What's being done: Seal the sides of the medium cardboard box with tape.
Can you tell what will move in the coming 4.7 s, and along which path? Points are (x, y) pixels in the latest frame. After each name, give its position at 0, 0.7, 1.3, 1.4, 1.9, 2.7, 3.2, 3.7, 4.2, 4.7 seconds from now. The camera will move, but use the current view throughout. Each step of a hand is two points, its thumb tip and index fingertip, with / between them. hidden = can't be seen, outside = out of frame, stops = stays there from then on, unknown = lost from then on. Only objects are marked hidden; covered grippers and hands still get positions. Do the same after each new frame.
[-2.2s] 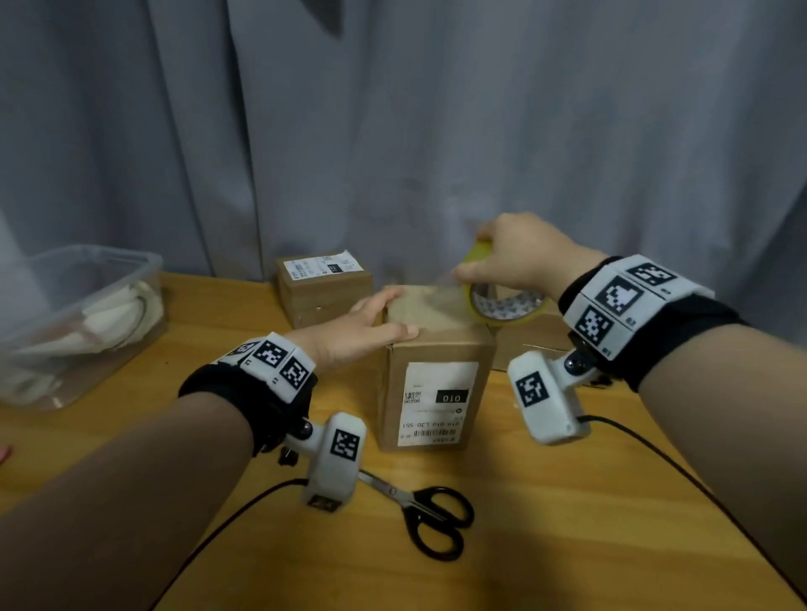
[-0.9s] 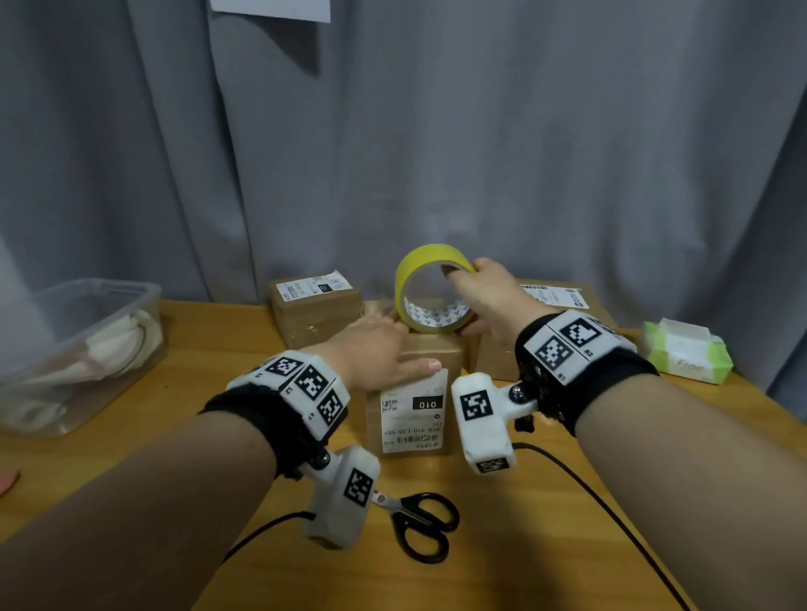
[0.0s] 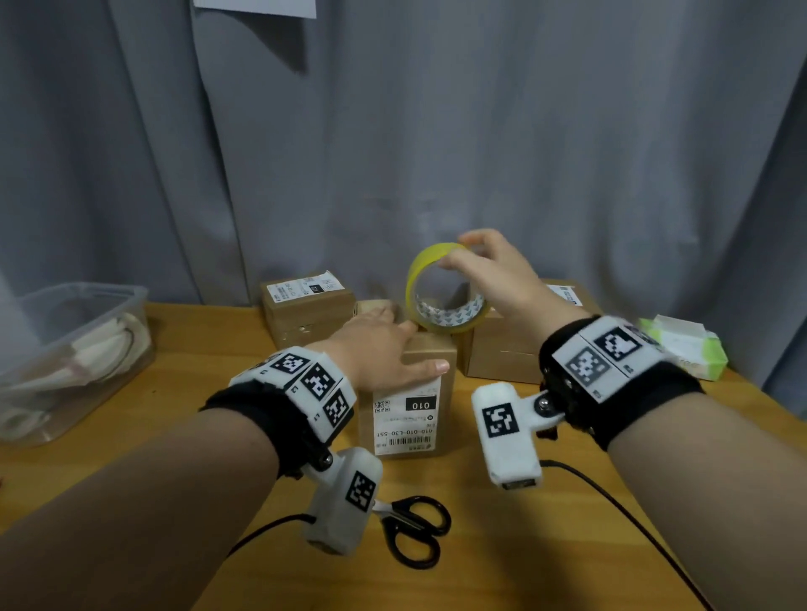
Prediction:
medium Decathlon cardboard box: (407, 391) (403, 384) (426, 385) (428, 386) (418, 408) (404, 407) (388, 408) (378, 421) (397, 402) (406, 404)
yellow tape roll: (448, 289) (519, 311) (533, 315) (529, 317) (522, 320) (500, 340) (404, 347) (385, 349) (460, 340) (445, 335)
left hand: (448, 365)/(416, 329) (428, 342)/(414, 329) (450, 316)/(459, 316) (454, 319)/(452, 322) (450, 331)/(457, 335) (435, 313)/(424, 298) (353, 332)/(363, 322) (369, 407)/(344, 347) (377, 414)/(351, 340) (425, 423)/(393, 344)
right hand: (437, 248)/(454, 241) (469, 283)/(506, 291) (488, 280)/(513, 287) (485, 282)/(508, 288) (471, 290)/(494, 293) (461, 304)/(483, 311) (356, 302)/(382, 309) (352, 300)/(364, 306) (408, 330)/(433, 321) (426, 295)/(435, 285)

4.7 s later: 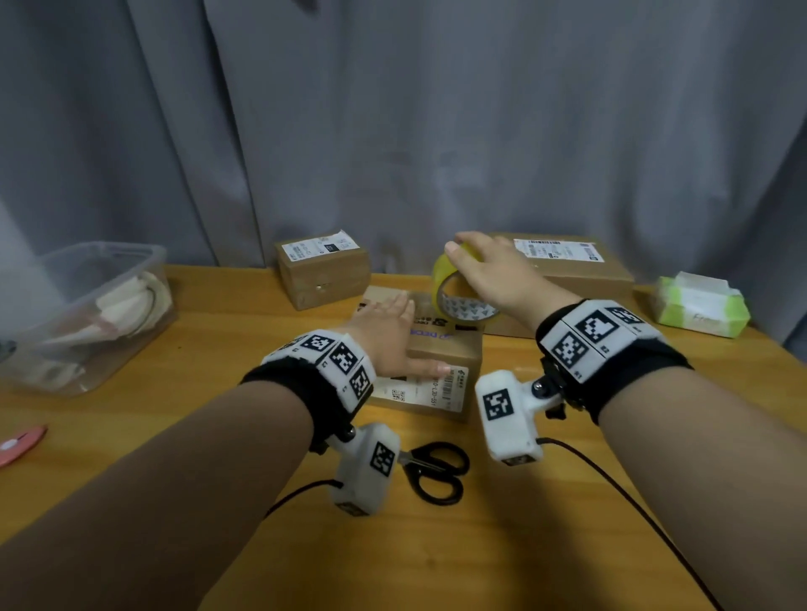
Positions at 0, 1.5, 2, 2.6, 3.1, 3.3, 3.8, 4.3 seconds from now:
medium Decathlon cardboard box: (426, 355) (447, 374) (453, 320) (420, 339) (433, 330) (443, 343) (430, 338) (429, 338)
yellow tape roll: (465, 287) (520, 369) (526, 251) (419, 240) (514, 265) (520, 266) (528, 295) (509, 335)
left hand: (446, 372)/(412, 298) (481, 380)/(492, 295) (490, 304)/(471, 227) (431, 295)/(410, 260) (434, 300)/(411, 252) (487, 325)/(455, 261) (475, 324)/(449, 265) (477, 307)/(458, 266)
right hand: (447, 245)/(455, 237) (485, 315)/(509, 342) (527, 205)/(530, 228) (390, 185)/(415, 213) (471, 230)/(494, 245) (475, 222)/(495, 241) (480, 253)/(496, 257) (473, 279)/(492, 303)

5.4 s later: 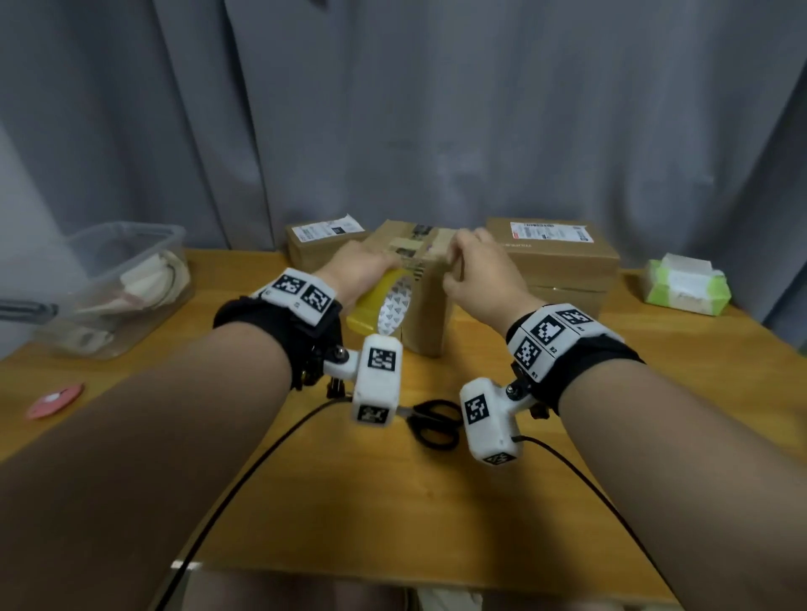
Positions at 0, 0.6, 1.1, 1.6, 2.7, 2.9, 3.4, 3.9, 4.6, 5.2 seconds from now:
medium Decathlon cardboard box: (419, 287) (424, 284) (422, 295) (421, 305) (425, 295) (418, 298) stops
yellow tape roll: (382, 304) (379, 308) (368, 306) (364, 307) (381, 307) (376, 306) (368, 313) (371, 314) (357, 312) (332, 345)
black-handled scissors: (426, 420) (452, 365) (417, 209) (410, 235) (441, 222) (484, 283) (463, 297) (456, 294) (432, 292) (435, 343)
left hand: (403, 262)/(401, 265) (398, 260)/(400, 268) (389, 262)/(386, 272) (388, 262)/(387, 268) (397, 262)/(401, 265) (402, 266)/(402, 271) (392, 273)/(385, 281) (385, 269)/(381, 277) (374, 273)/(373, 279) (354, 300)/(349, 302)
right hand: (448, 275)/(444, 268) (464, 369)/(455, 356) (425, 230)/(421, 209) (419, 245)/(411, 226) (422, 239)/(433, 236) (467, 275)/(474, 318) (441, 285)/(456, 338) (438, 287)/(448, 328) (401, 280)/(422, 327) (412, 360)/(442, 361)

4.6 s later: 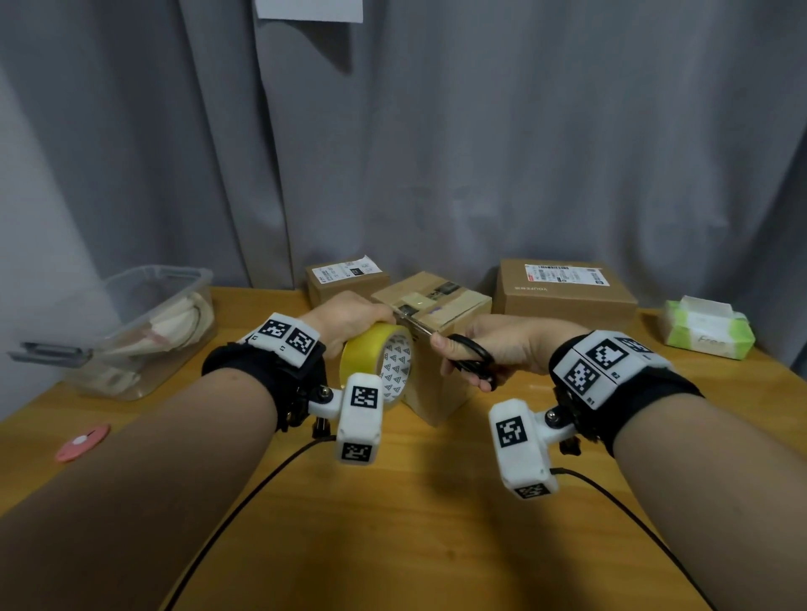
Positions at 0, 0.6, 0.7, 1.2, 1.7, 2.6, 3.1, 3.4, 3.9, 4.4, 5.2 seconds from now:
medium Decathlon cardboard box: (432, 343) (432, 343) (432, 343) (416, 358) (428, 363) (428, 363) (428, 363) (428, 363) (428, 363) (427, 340) (432, 338)
yellow tape roll: (377, 362) (352, 395) (346, 403) (340, 404) (364, 413) (394, 344) (391, 350) (394, 344) (338, 387) (299, 418) (299, 418)
black-handled scissors: (451, 346) (455, 391) (451, 408) (440, 432) stops
left hand: (393, 323)/(392, 328) (373, 348)/(368, 351) (364, 351)/(361, 354) (352, 351)/(348, 354) (387, 356)/(385, 361) (413, 319)/(385, 335) (403, 316)/(408, 308) (400, 312)/(404, 302) (333, 351)/(338, 341) (357, 347)/(342, 317) (434, 308)/(431, 275)
right hand: (422, 335)/(441, 378) (431, 411)/(460, 410) (434, 433)/(461, 422) (397, 292)/(414, 285) (391, 333)/(383, 298) (435, 299)/(438, 316) (439, 297)/(428, 288) (410, 310)/(410, 292) (444, 314)/(445, 345) (435, 296)/(436, 283) (461, 315)/(460, 331)

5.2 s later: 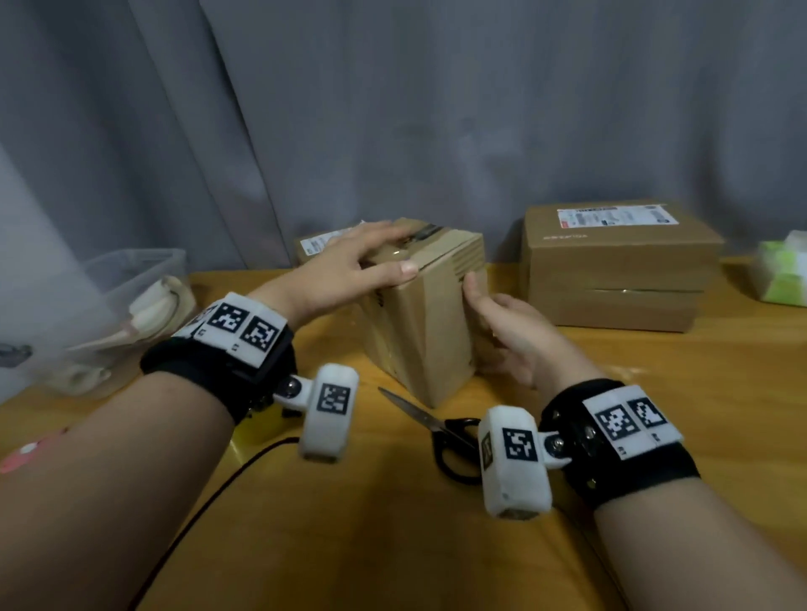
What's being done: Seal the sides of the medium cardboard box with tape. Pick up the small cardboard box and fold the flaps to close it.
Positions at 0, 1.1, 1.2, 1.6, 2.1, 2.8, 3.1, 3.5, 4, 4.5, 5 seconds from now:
medium Decathlon cardboard box: (422, 309) (439, 305) (435, 273) (440, 300) (456, 267) (438, 256) (453, 248) stops
black-handled scissors: (441, 435) (441, 435) (441, 435) (441, 435) (441, 435) (441, 435) (441, 435) (441, 435) (441, 435) (477, 459) (588, 407)
small cardboard box: (322, 247) (322, 247) (322, 247) (322, 247) (322, 247) (343, 258) (327, 256) (334, 276) (336, 306) (373, 361) (432, 379)
left hand: (417, 265)/(420, 226) (397, 275)/(381, 269) (396, 297)/(372, 241) (382, 266)/(374, 285) (430, 251)/(429, 240) (348, 279)/(336, 265) (332, 271)/(317, 246) (326, 291)/(315, 283) (322, 258)/(291, 261) (348, 303)/(342, 298) (419, 376)/(401, 312)
right hand: (463, 276)/(469, 300) (485, 277)/(499, 281) (480, 307)/(500, 259) (496, 267)/(501, 284) (483, 237)/(496, 212) (428, 222)/(434, 184) (349, 244)/(353, 214) (330, 251)/(368, 199) (375, 306)/(364, 259) (433, 439)/(450, 397) (611, 405)/(604, 386)

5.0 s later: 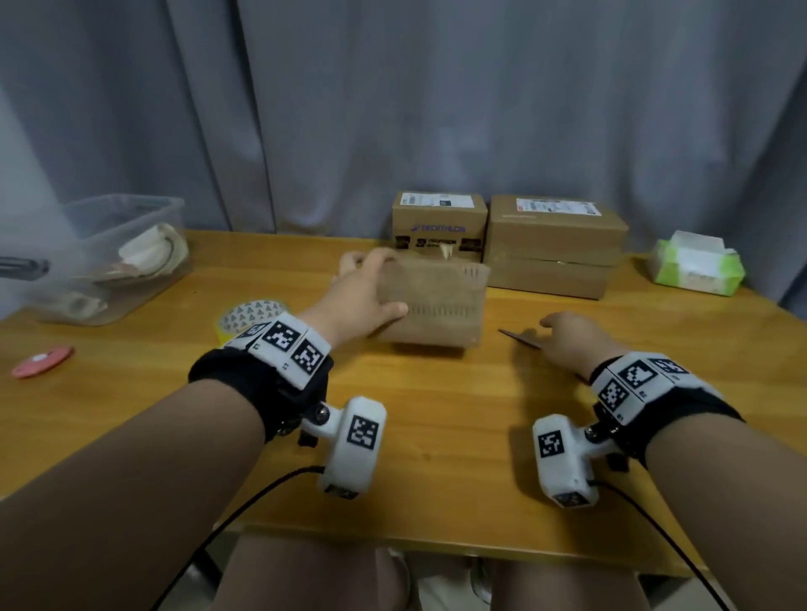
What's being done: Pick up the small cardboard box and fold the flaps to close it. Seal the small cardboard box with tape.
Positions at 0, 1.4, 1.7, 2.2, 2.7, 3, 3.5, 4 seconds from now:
yellow tape roll: (250, 321) (250, 321) (250, 321) (296, 282) (358, 230) (369, 231) (356, 278) (308, 297)
small cardboard box: (422, 300) (439, 333) (442, 330) (427, 308) stops
left hand: (410, 302)/(397, 256) (467, 326)/(470, 310) (454, 309)/(441, 307) (309, 330)/(272, 301) (348, 191)/(365, 187) (371, 201)/(385, 190) (372, 197)/(343, 246) (358, 247)/(303, 264)
right hand: (546, 337)/(541, 328) (456, 298)/(459, 317) (452, 291)/(459, 295) (412, 290)/(444, 267) (384, 208)/(384, 226) (401, 208)/(413, 220) (392, 229)/(398, 247) (416, 241)/(427, 260)

